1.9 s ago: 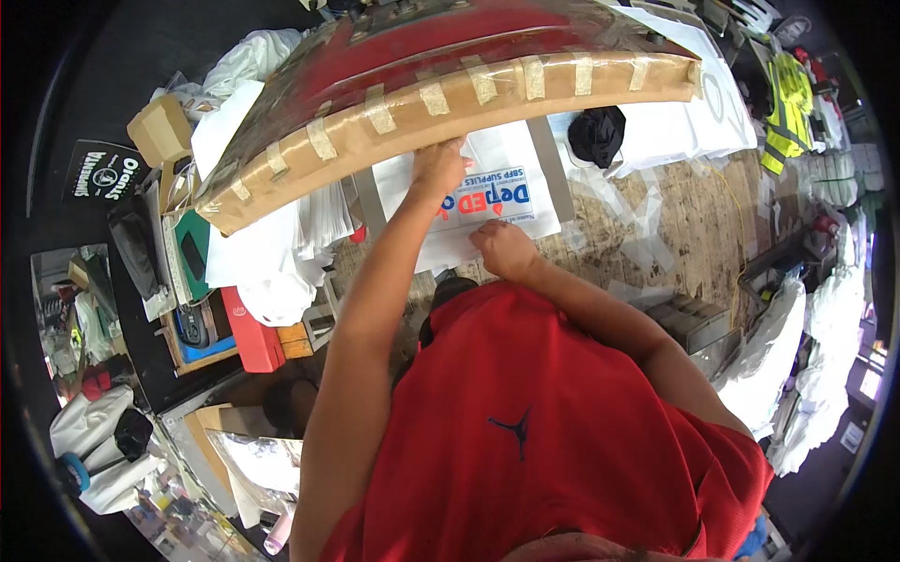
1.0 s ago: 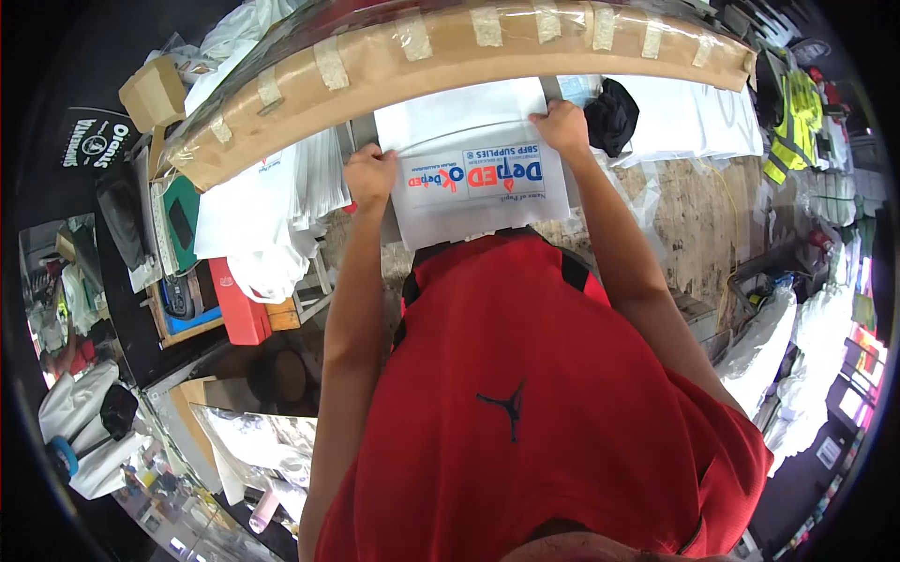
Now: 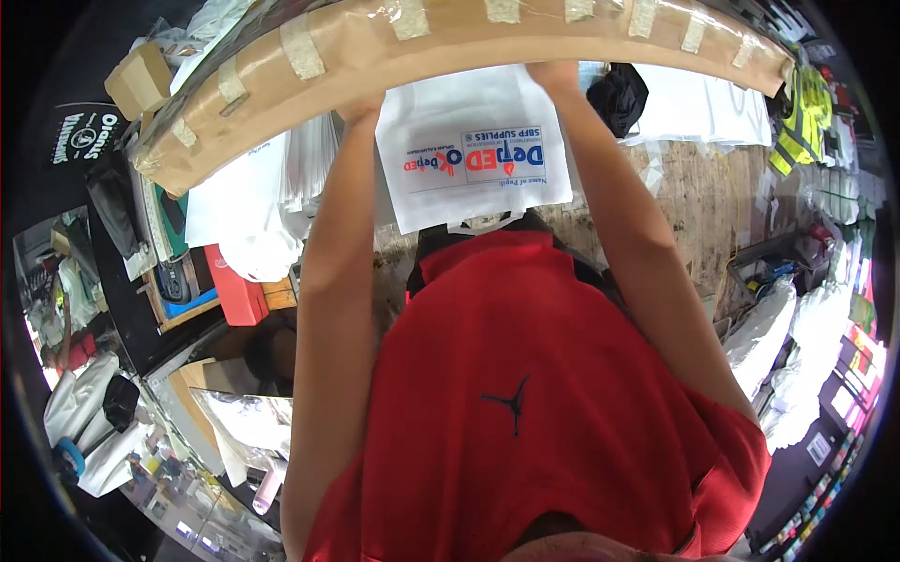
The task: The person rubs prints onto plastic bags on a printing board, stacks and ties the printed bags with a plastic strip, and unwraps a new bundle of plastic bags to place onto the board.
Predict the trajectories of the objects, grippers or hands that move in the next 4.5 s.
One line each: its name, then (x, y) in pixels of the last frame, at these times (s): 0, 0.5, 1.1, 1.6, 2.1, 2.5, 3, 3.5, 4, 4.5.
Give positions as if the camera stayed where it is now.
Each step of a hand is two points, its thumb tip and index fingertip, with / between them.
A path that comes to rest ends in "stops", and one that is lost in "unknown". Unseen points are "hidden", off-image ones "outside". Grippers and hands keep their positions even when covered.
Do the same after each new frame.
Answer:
clear logo transfer film: (474, 159) (474, 159) (474, 159) (474, 159) (470, 159) (460, 89) (460, 91) stops
left hand: (385, 55)/(366, 46) (409, 60)/(395, 39) (453, 87)/(438, 55) (442, 109)/(403, 61) (391, 182)/(377, 184) (396, 191)/(387, 192) (476, 168)/(456, 144) (494, 152)/(458, 109) unknown
right hand: (521, 38)/(533, 19) (457, 219)/(451, 212) (489, 130)/(478, 127) (525, 41)/(536, 23) (519, 146)/(533, 118) (507, 74)/(517, 50) (508, 73)/(517, 47) (511, 75)/(522, 46) (526, 96)/(536, 69) (506, 136)/(532, 97)

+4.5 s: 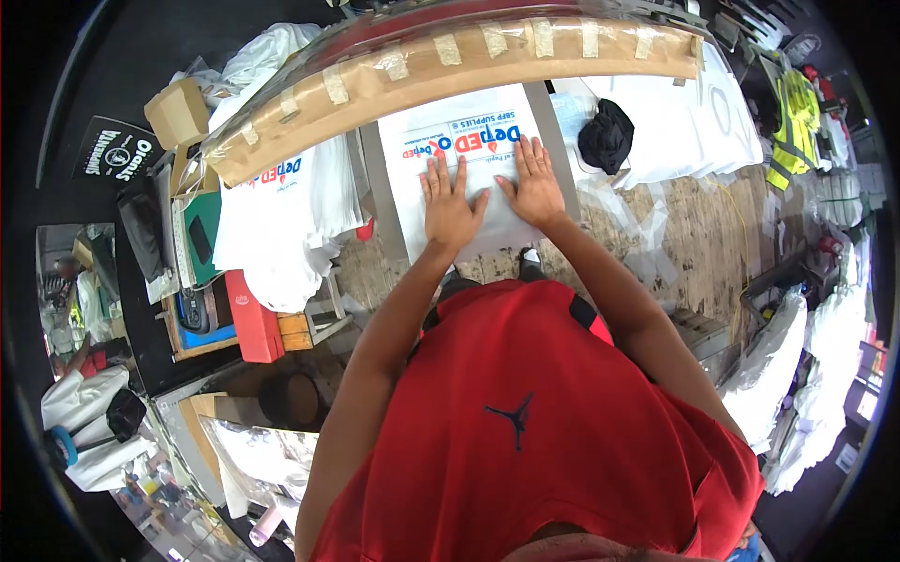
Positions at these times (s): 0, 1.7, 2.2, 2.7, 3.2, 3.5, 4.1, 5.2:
black cloth wad: (606, 136) (606, 136) (606, 136) (612, 124) (607, 138) (627, 149) (516, 148) (520, 157)
red heat press lid with handle: (443, 31) hidden (485, 109) (467, 125) stops

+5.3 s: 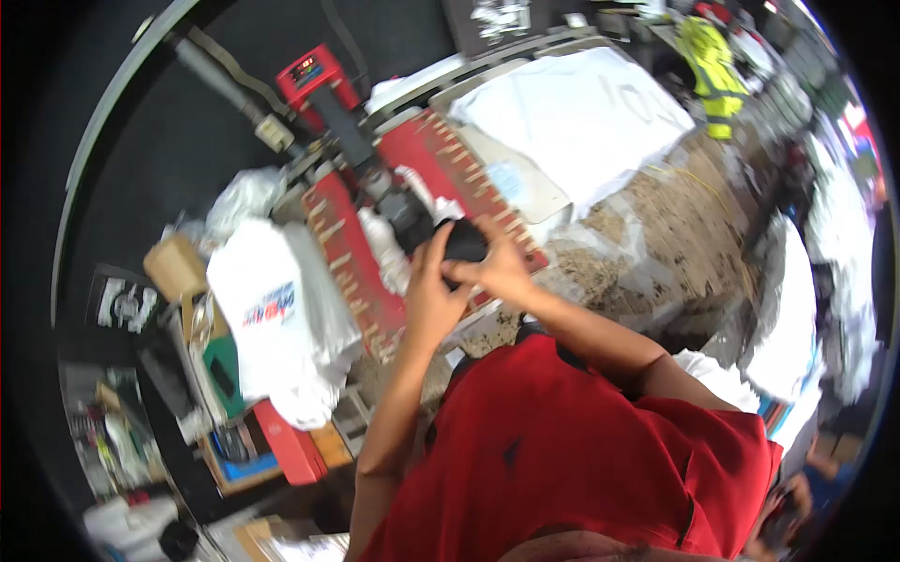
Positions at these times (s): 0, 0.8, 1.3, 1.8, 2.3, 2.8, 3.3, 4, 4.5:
black cloth wad: (463, 247) (512, 244) (555, 265) (499, 263) (438, 294) (441, 300) (440, 299) (438, 296) (435, 293)
left hand: (469, 275)/(449, 222) (542, 265)/(538, 226) (571, 282)/(575, 241) (512, 259)/(508, 236) (364, 223)/(358, 221) (396, 193)/(356, 206) (398, 193)/(357, 206) (387, 199)/(377, 208) (388, 199)/(382, 202)
right hand: (449, 262)/(464, 230) (548, 258)/(556, 231) (577, 272)/(573, 234) (519, 300)/(524, 234) (444, 310)/(431, 281) (451, 321)/(431, 288) (448, 318)/(434, 284) (435, 314)/(422, 281) (433, 308)/(426, 279)

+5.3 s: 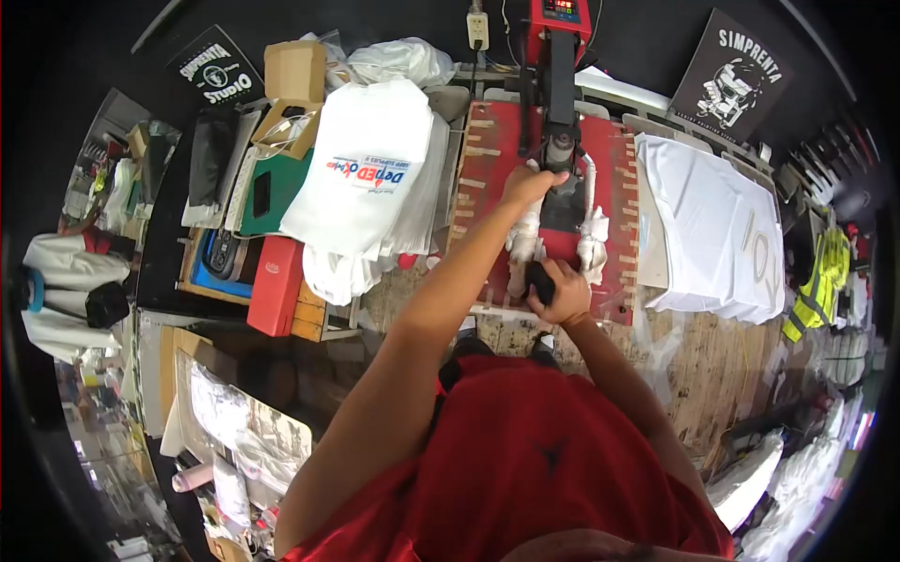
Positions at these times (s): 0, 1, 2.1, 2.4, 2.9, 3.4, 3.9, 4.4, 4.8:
white tote bag: hidden (547, 322) (537, 310) (517, 304) (536, 261) stops
black cloth wad: (540, 282) (604, 387) (594, 352) (528, 287) (511, 270) (495, 255) (494, 239) (570, 255) (466, 239)
red heat press lid with handle: (551, 208) (533, 169) stops
left hand: (563, 172)/(545, 172) (488, 337)/(495, 350) (480, 322)/(476, 323) (472, 318)/(469, 320) (430, 337)/(433, 343) (436, 330)/(439, 337) (445, 323)/(446, 331) (416, 360)/(419, 363) (428, 374)/(429, 376)
right hand: (534, 286)/(542, 259) (613, 385)/(597, 363) (589, 345)/(595, 332) (521, 285)/(525, 260) (492, 249)/(497, 234) (491, 252)/(495, 245) (491, 245)/(491, 232) (557, 253)/(560, 251) (466, 232)/(468, 227)

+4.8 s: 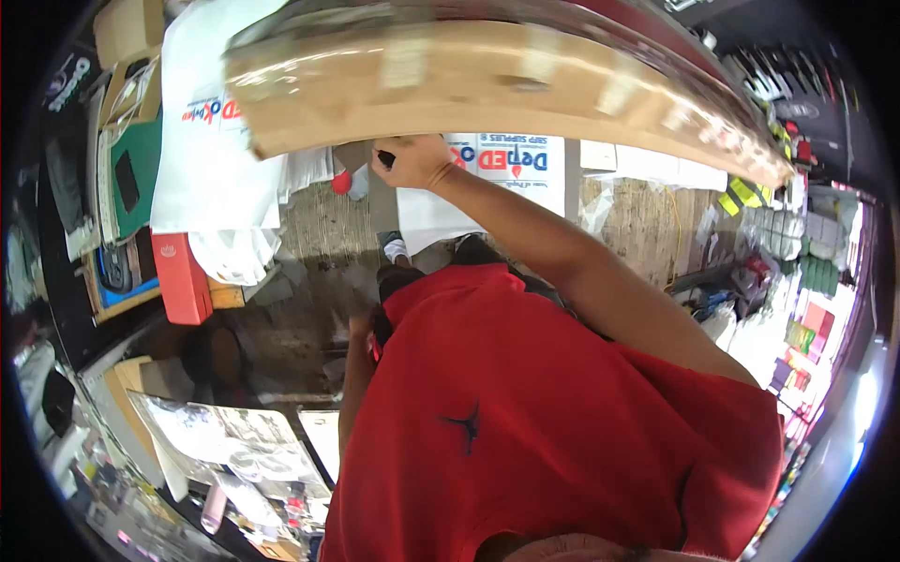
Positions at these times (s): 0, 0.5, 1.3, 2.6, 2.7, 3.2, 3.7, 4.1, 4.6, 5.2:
clear logo transfer film: (495, 159) (495, 159) (495, 159) (495, 159) (495, 159) (495, 159) (495, 159) (495, 159) (489, 160) (595, 227)
black cloth wad: (387, 159) (447, 155) (536, 156) (401, 153) (403, 137) (520, 159) (438, 111) (445, 152) (527, 124) (612, 271)
left hand: (371, 305)/(372, 305) (353, 287)/(359, 288) (353, 268)/(353, 268) (398, 283)/(398, 290) (409, 269)/(405, 276) (418, 210)/(409, 197) (431, 209)/(415, 188) (432, 212)/(423, 184) (437, 213)/(424, 185) (445, 211)/(434, 189)
right hand: (384, 150)/(385, 142) (510, 139)/(510, 129) (547, 158)/(555, 150) (402, 147)/(408, 139) (396, 136)/(403, 126) (518, 177)/(526, 154) (447, 139)/(433, 122) (446, 186)/(447, 180) (530, 142)/(531, 137) (634, 253)/(621, 256)

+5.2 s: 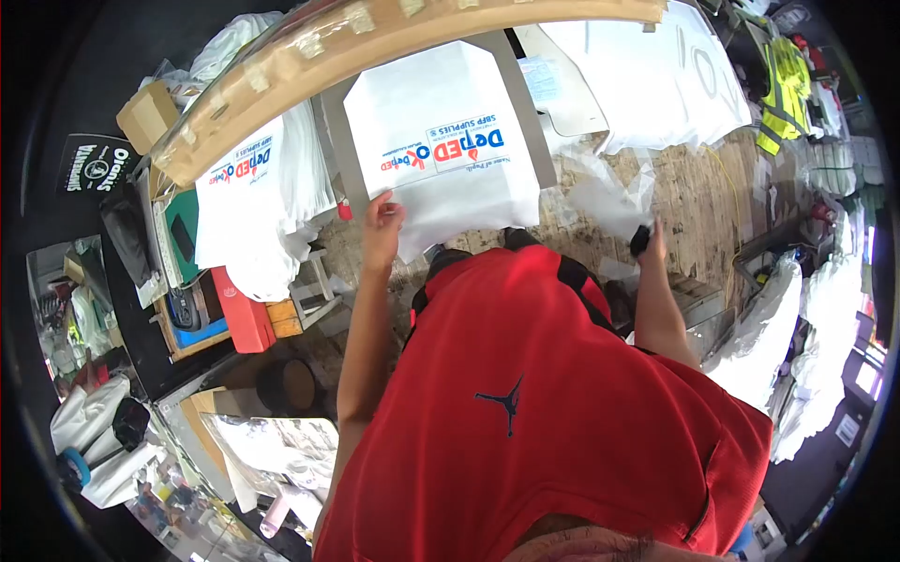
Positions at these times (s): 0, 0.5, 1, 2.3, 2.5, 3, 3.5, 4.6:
white tote bag: (439, 148) (439, 148) (439, 148) (207, 191) (211, 178) (212, 176) (223, 171) (240, 156)
black cloth wad: (641, 240) (598, 108) (586, 87) (586, 87) (586, 87) (586, 87) hidden hidden
left hand: (404, 206)/(395, 191) (523, 156)/(497, 117) (366, 223)/(354, 223) (184, 244)/(184, 236) (188, 225)/(184, 220) (196, 223)/(202, 224) (195, 210)/(216, 203) (212, 187)/(232, 187)
right hand: (653, 212)/(643, 220) (593, 109)/(604, 90) (542, 204)/(539, 196) (249, 208)/(262, 182) (256, 195)/(270, 169) (256, 182)/(270, 168) (252, 157)/(262, 152) (271, 133)/(275, 147)

